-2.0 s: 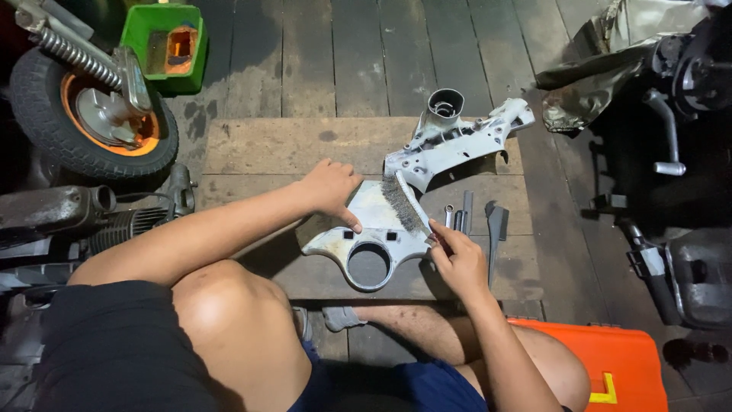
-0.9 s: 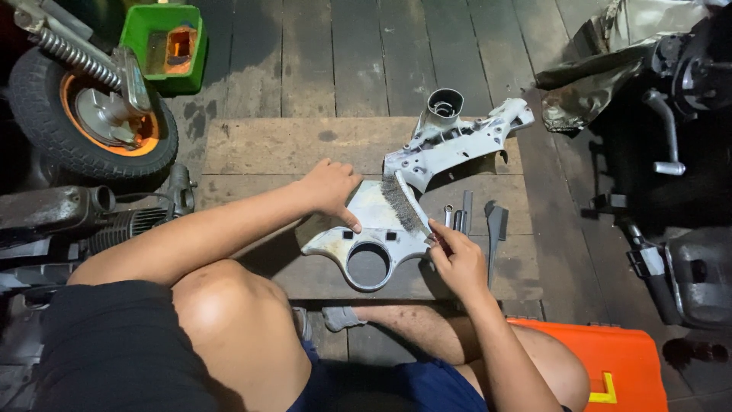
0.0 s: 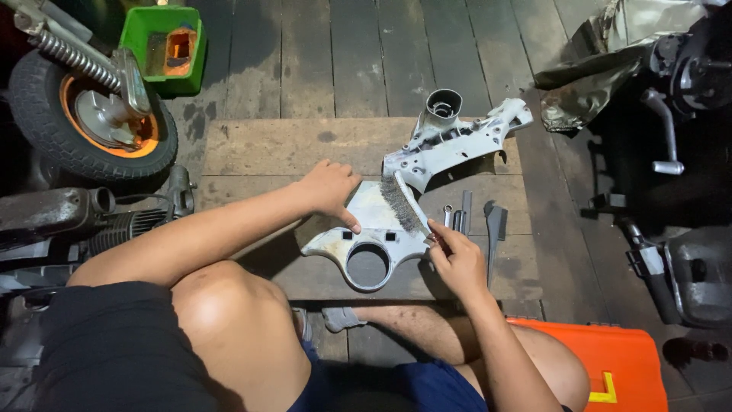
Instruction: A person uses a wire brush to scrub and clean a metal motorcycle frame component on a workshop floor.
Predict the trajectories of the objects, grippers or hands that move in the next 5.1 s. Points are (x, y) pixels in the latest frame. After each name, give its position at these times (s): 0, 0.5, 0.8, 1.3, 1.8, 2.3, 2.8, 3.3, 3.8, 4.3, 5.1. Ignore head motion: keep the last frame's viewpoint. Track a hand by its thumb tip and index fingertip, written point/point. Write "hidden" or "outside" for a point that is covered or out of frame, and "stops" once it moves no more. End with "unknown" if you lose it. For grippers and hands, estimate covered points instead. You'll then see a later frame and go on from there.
wire brush: (412, 209) (411, 210) (411, 210) (411, 210) (412, 210) (412, 210) (412, 210) (425, 207) stops

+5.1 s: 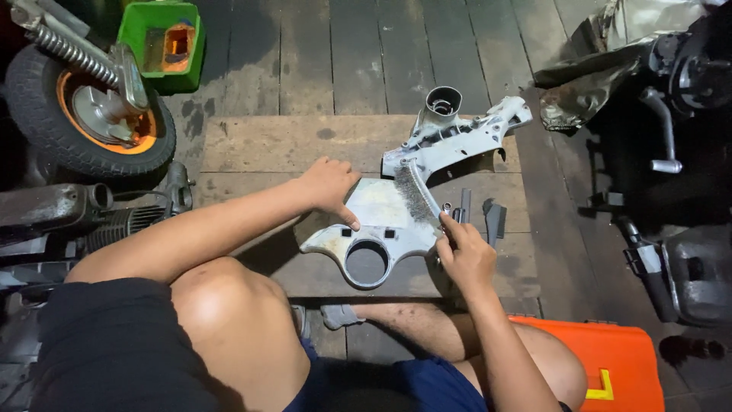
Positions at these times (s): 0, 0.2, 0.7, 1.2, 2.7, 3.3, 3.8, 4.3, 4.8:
wire brush: (426, 201) (415, 206) (411, 209) (417, 203) (423, 201) (409, 206) (420, 204) (419, 201) (424, 204)
left hand: (361, 230)/(358, 178) (360, 229)/(357, 177) (361, 229)/(358, 178) (361, 229)/(358, 178) (357, 230)/(350, 184) (357, 231)/(350, 189) (354, 230)/(350, 189) (355, 229)/(349, 192) (360, 228)/(352, 186)
right hand: (447, 235)/(442, 217) (439, 239)/(433, 220) (437, 239)/(432, 221) (437, 236)/(434, 218) (440, 234)/(439, 217) (428, 239)/(426, 222) (436, 238)/(434, 220) (436, 236)/(434, 218) (445, 239)/(442, 219)

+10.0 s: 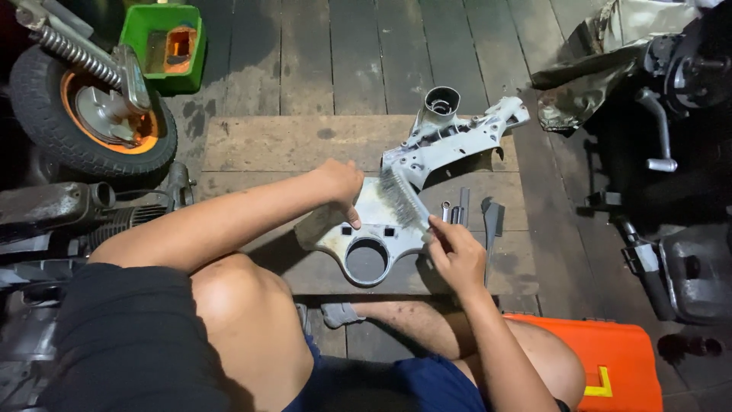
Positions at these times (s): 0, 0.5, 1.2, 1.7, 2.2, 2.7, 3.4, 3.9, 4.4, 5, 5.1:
white metal cover with round hole: (368, 225) (369, 225) (368, 226) (368, 226) (367, 225) (368, 226) (356, 223) (353, 221) stops
left hand: (359, 228)/(350, 182) (358, 226)/(350, 182) (358, 228)/(349, 183) (360, 226)/(350, 183) (359, 226)/(349, 183) (359, 227)/(349, 184) (348, 230)/(331, 183) (340, 232)/(319, 194) (333, 232)/(327, 192) (330, 228)/(335, 195) (330, 227)/(335, 195)
right hand: (433, 237)/(429, 219) (433, 234)/(428, 216) (439, 234)/(436, 215) (434, 237)/(429, 220) (434, 235)/(431, 221) (439, 234)/(436, 220) (432, 238)/(426, 223) (430, 238)/(428, 223) (436, 234)/(434, 218) (423, 248)/(425, 228) (429, 243)/(432, 224)

